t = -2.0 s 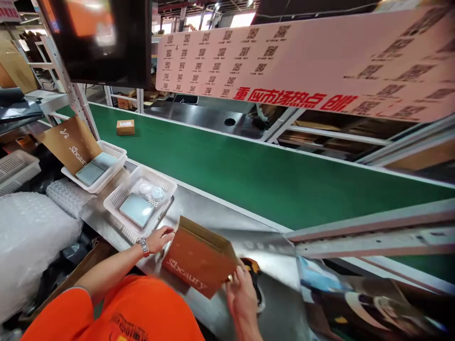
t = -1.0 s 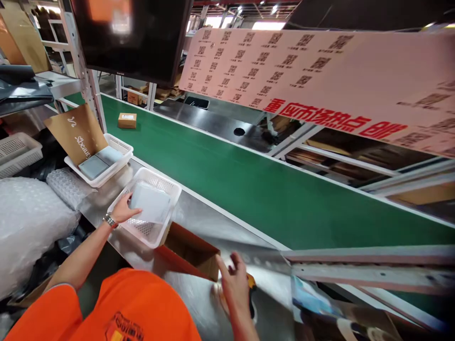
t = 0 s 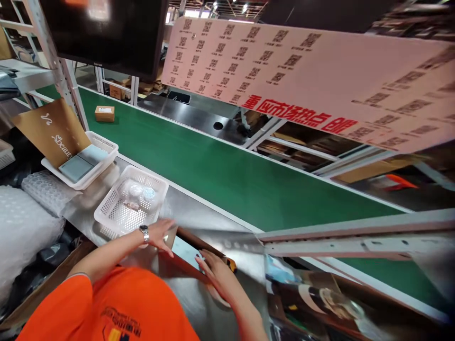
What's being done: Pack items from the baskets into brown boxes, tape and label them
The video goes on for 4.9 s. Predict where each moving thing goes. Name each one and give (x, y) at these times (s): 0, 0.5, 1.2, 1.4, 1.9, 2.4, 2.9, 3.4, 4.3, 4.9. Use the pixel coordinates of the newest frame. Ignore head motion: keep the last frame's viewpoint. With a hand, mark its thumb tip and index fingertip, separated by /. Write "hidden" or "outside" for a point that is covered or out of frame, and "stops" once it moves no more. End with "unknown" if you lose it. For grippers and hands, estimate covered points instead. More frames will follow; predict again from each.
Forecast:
flat light blue product box: (188, 253) (188, 252) (197, 258) stops
clear bubble wrap pouch: (136, 194) (136, 189) (127, 206) (124, 205) (122, 198) (111, 184) (116, 185) (120, 185) (142, 220) (182, 249)
round white jar: (135, 189) (135, 189) (135, 189) (135, 189) (135, 189) (135, 191) (146, 200) (145, 191) (148, 223) (176, 239)
round jar with light blue lid: (149, 193) (149, 193) (149, 193) (149, 193) (149, 193) (149, 193) (149, 192) (145, 187) (147, 226) (180, 246)
left hand: (173, 256)/(176, 221) (143, 197)/(140, 196) (128, 198)/(126, 201) (127, 194)/(124, 193) (127, 202)/(126, 207) (109, 199)/(110, 201) (114, 193)/(116, 196) (120, 192)/(121, 193) (145, 204)/(145, 197) (169, 235)/(172, 230)
right hand: (197, 257)/(196, 253) (187, 251)/(185, 245) (149, 207)/(149, 212) (145, 204)/(150, 211) (131, 203)/(138, 207) (134, 197)/(136, 189) (147, 201)/(153, 195) (144, 191)/(146, 189) (140, 227)/(145, 216) (169, 240)/(173, 228)

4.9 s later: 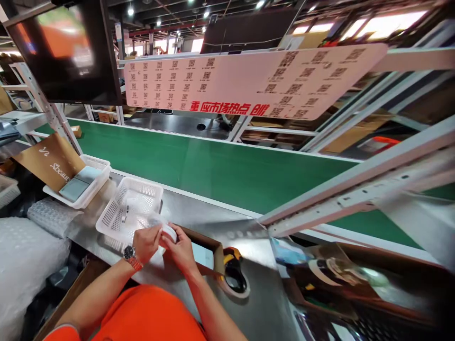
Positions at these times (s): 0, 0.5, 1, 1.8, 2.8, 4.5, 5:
clear bubble wrap pouch: (160, 231) (156, 228) (166, 232) (200, 233) (194, 234) hidden hidden
round white jar: (168, 234) (160, 229) (168, 229) (209, 226) (200, 236) hidden hidden
round jar with light blue lid: (168, 237) (161, 232) (168, 231) (210, 229) (201, 238) hidden hidden
small beige cosmetic bottle: (131, 220) (131, 220) (131, 220) (131, 220) (131, 220) (131, 220) (155, 228)
left hand: (160, 231)/(164, 227) (165, 237)/(170, 231) (176, 248)/(184, 243) (186, 235)/(187, 228) (192, 252)/(186, 253) (194, 265)/(195, 259) unknown
right hand: (161, 235)/(165, 225) (159, 236)/(162, 226) (173, 234)/(174, 221) (208, 228)/(215, 214) (210, 244)/(206, 242) (181, 232)/(183, 247) (218, 249)/(216, 245)

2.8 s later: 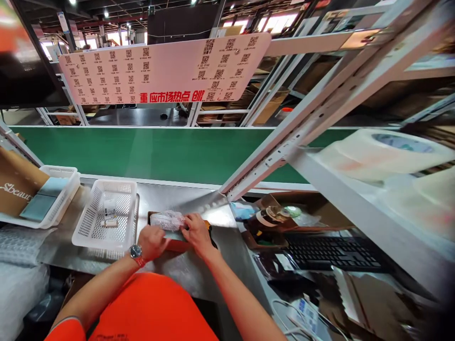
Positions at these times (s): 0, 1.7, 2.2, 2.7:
small beige cosmetic bottle: (109, 223) (109, 223) (133, 224) (161, 226)
left hand: (168, 239)/(163, 240) (173, 249)/(173, 243) unknown
right hand: (183, 226)/(179, 224) (156, 222)/(161, 236) (189, 228)/(189, 224) (174, 228)/(176, 224)

